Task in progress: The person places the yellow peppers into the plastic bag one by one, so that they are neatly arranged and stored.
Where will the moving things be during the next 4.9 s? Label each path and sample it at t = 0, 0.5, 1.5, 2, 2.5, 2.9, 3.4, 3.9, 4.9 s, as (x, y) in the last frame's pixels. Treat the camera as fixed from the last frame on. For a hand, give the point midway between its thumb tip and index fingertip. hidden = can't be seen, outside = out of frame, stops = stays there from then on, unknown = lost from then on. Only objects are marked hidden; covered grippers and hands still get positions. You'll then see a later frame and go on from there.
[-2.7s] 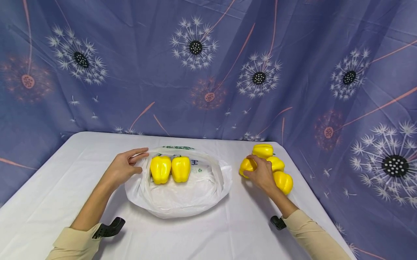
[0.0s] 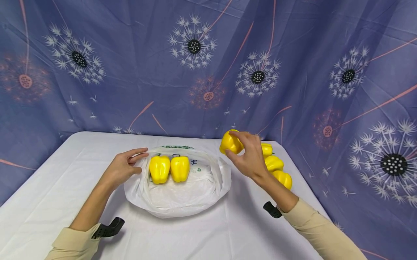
yellow bell pepper: (231, 143) (219, 147) (200, 162) (198, 168) stops
right hand: (229, 142) (215, 147) (196, 165) (194, 170) (194, 172) (196, 171) stops

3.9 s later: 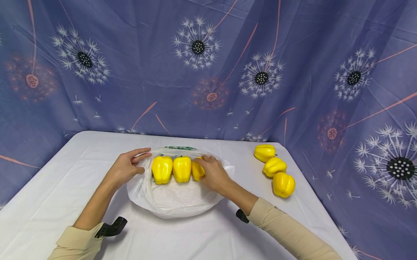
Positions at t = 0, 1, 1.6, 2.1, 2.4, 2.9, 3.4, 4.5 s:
right hand: (197, 171) (200, 170) (199, 169) (198, 164) (203, 158) (219, 153) (239, 154) (277, 172)

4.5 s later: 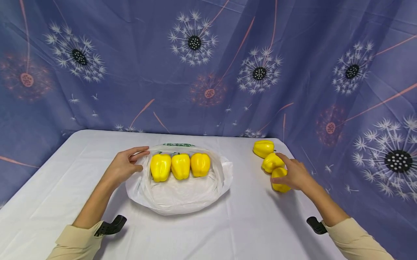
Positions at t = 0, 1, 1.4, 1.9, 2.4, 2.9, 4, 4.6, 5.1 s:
yellow bell pepper: (281, 180) (282, 180) (283, 180) (282, 179) (281, 179) (274, 173) (244, 155) (219, 151) (203, 153)
right hand: (276, 168) (284, 178) (285, 178) (285, 178) (282, 177) (274, 170) (245, 153) (219, 149) (202, 152)

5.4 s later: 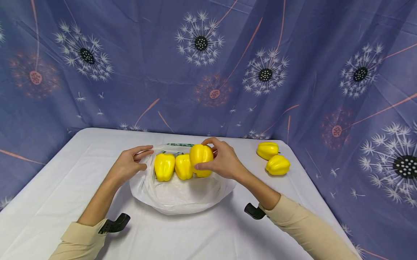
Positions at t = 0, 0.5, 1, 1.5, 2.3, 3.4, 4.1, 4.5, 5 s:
yellow bell pepper: (201, 158) (188, 168) (180, 178) (173, 185) (168, 190) stops
right hand: (198, 157) (186, 168) (175, 178) (169, 185) (163, 189) (161, 188) (162, 188) (163, 187) (173, 177)

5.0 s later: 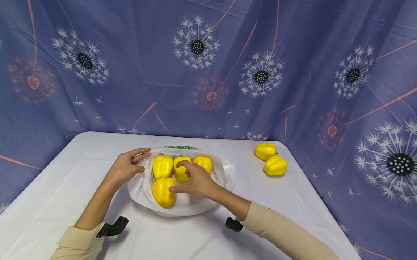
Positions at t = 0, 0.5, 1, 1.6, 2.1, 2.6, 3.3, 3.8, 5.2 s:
right hand: (172, 179) (188, 168) (208, 158) (237, 151) (259, 150) (273, 152) (279, 158) (276, 160) (280, 164)

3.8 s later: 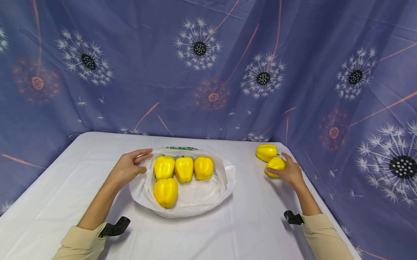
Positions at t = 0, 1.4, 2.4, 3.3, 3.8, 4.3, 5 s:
yellow bell pepper: (276, 167) (276, 167) (276, 165) (253, 153) (234, 152) (213, 158) (197, 175)
right hand: (278, 162) (281, 166) (281, 163) (257, 152) (236, 151) (213, 157) (196, 175)

